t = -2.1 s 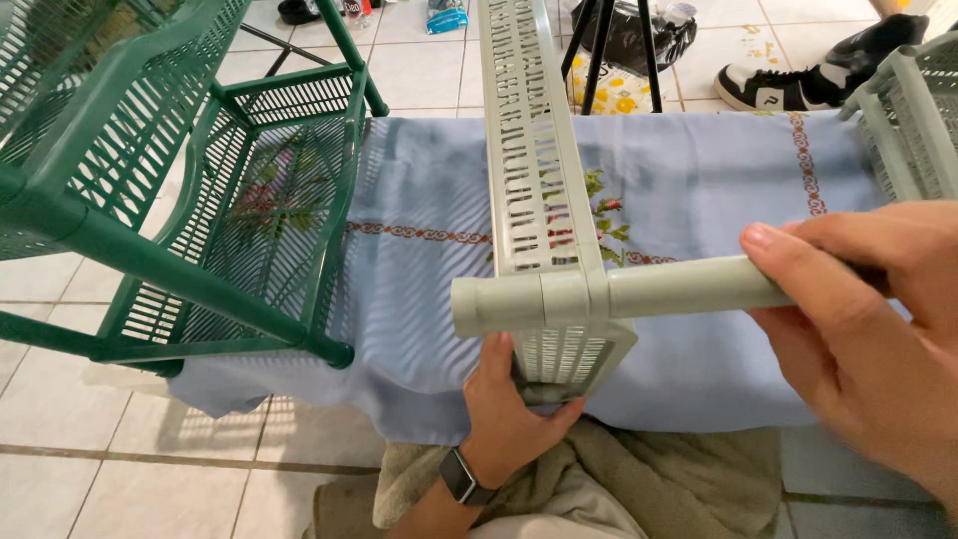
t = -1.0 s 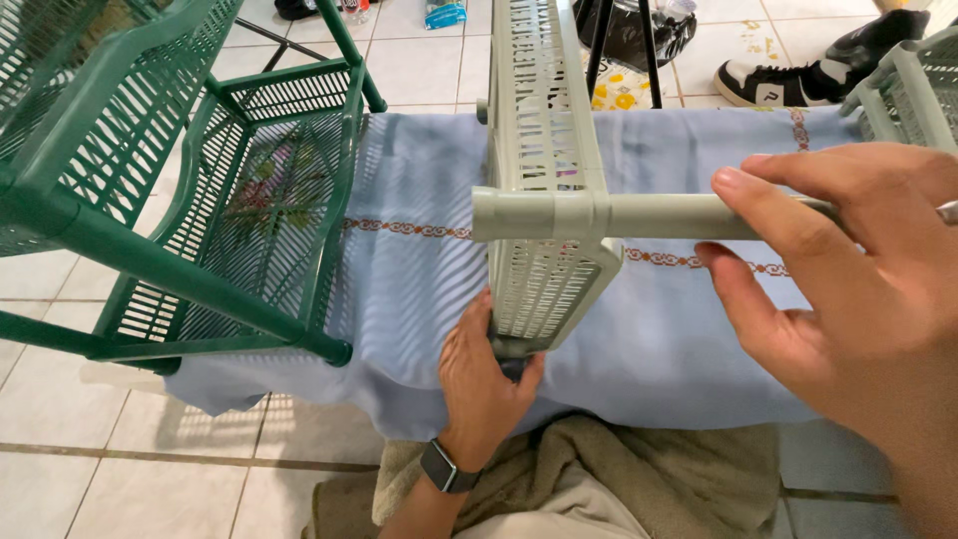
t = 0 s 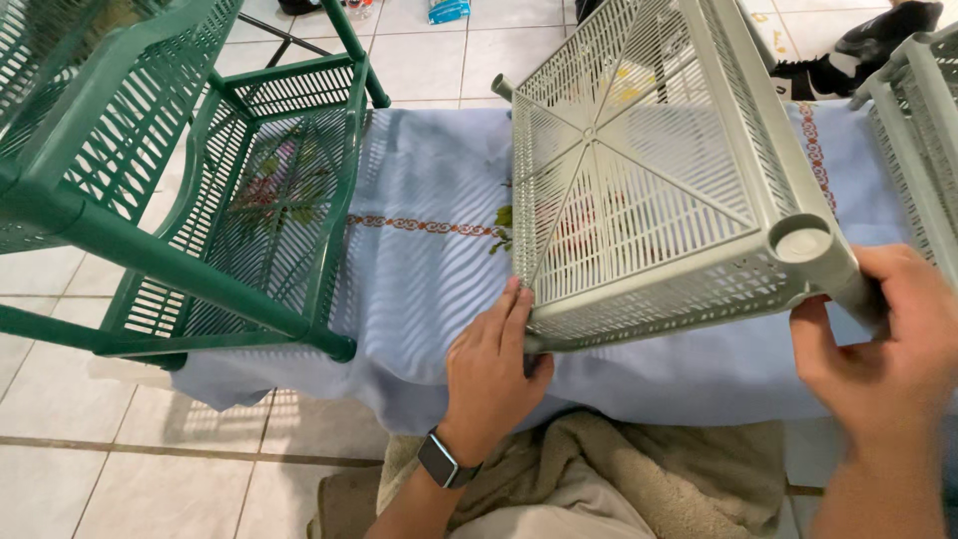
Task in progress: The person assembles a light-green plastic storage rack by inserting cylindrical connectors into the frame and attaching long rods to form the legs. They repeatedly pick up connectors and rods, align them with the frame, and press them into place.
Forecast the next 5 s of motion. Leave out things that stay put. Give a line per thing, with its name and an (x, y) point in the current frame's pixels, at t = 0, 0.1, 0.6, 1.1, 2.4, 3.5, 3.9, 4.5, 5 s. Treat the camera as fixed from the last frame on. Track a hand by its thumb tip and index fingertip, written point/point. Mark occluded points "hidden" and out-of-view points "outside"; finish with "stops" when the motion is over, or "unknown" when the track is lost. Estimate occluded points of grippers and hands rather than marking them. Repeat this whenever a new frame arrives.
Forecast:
light-green basket frame with attached legs: (636, 172) (639, 173) (641, 179) (642, 179) (613, 192) stops
left hand: (541, 355)/(522, 288) (540, 356)/(524, 288) (548, 365)/(524, 291) (563, 371)/(544, 302) (852, 433)/(927, 397) outside outside outside outside
right hand: (807, 288)/(832, 282) (810, 296)/(834, 293) (776, 305)/(828, 275) (733, 359)/(851, 307) (924, 390)/(952, 363) outside outside outside outside

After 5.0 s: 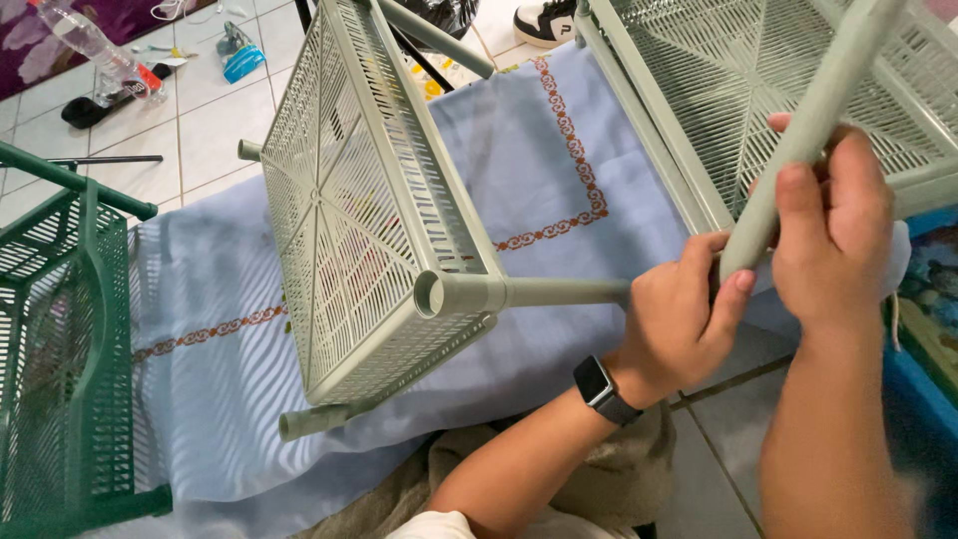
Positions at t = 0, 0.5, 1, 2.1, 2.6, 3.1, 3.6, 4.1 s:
light-green basket frame with attached legs: (368, 225) (368, 225) (368, 225) (368, 225) (368, 225) (368, 225) (341, 205) (293, 220)
light-green plastic rod: (808, 135) (733, 167) (727, 181) (625, 257) (570, 285) (494, 282) (425, 299) (210, 356)
left hand: (749, 272)/(729, 243) (730, 306)/(710, 257) (730, 328)/(708, 255) (648, 416)/(610, 361) (586, 460)/(562, 372) (386, 424)/(345, 373) (365, 406)/(285, 362) (342, 412)/(231, 382)
right hand: (791, 161)/(786, 128) (721, 176)/(729, 165) (713, 181)/(725, 171) (618, 269)/(605, 227) (562, 304)/(552, 257) (492, 292)/(485, 249) (414, 323)/(425, 254) (240, 395)/(224, 295)

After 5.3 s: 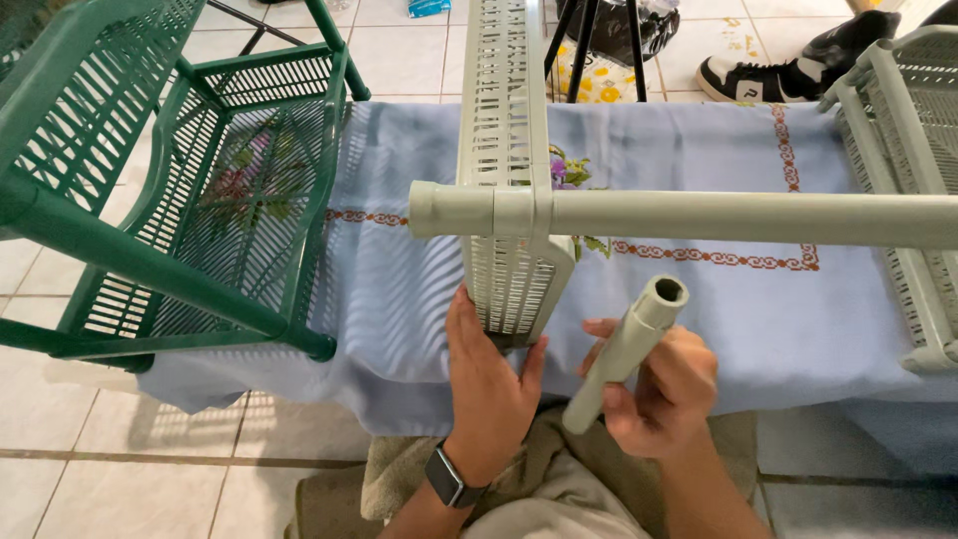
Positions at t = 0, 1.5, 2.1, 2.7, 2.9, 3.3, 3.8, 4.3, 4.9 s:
light-green basket frame with attached legs: (509, 165) (433, 151) (411, 128) (441, 136) (496, 148) (452, 152) (434, 145) (490, 154) (485, 154)
light-green plastic rod: (624, 352) (596, 373) (594, 362) (607, 354) (621, 356) (632, 357) (658, 350) (692, 345) (715, 335)
left hand: (541, 341)/(463, 292) (516, 350)/(425, 303) (505, 318)/(389, 252) (506, 309)/(404, 228) (489, 298)/(400, 234) (457, 312)/(370, 248) (510, 367)/(498, 309) (513, 341)/(516, 328) (512, 352)/(518, 331)
right hand: (610, 380)/(604, 333) (594, 379)/(579, 348) (589, 378)/(580, 355) (594, 375)/(586, 324) (602, 379)/(592, 322) (606, 379)/(594, 320) (635, 370)/(631, 305) (671, 365)/(666, 302) (691, 352)/(694, 303)

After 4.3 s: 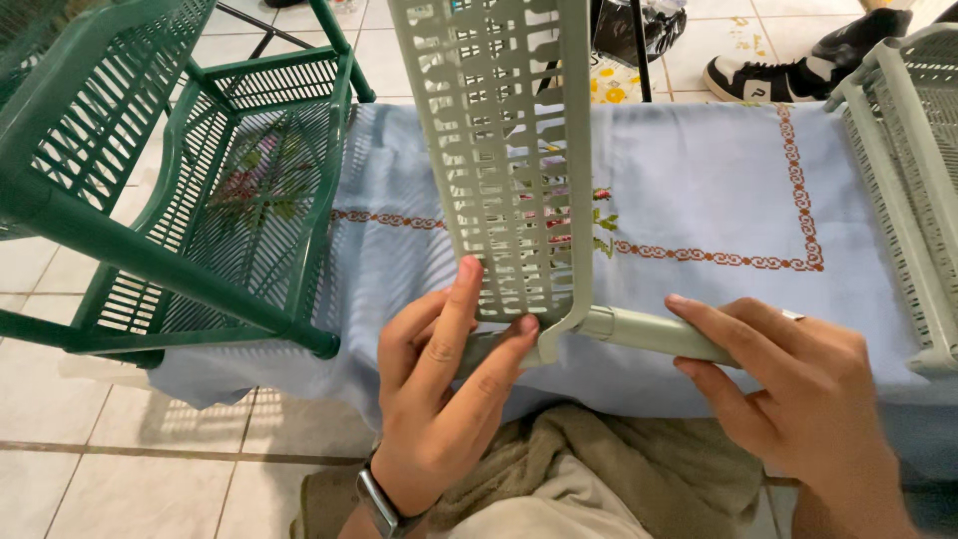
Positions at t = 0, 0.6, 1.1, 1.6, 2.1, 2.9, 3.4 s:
light-green basket frame with attached legs: (501, 150) (497, 150) (508, 150) (515, 152) (505, 150) (503, 156) (482, 167)
light-green plastic rod: (704, 341) (726, 332) (736, 326) (749, 322) (746, 327) (746, 339) (754, 341)
left hand: (522, 335)/(526, 322) (521, 346)/(528, 325) (530, 344)/(531, 329) (533, 343)/(533, 331) (523, 367)/(523, 339) (534, 395)/(512, 368) (544, 380)/(528, 383)
right hand: (682, 362)/(677, 298) (702, 349)/(706, 299) (713, 335)/(698, 288) (719, 341)/(697, 295) (705, 354)/(683, 302) (698, 379)/(693, 314) (697, 379)/(694, 320)

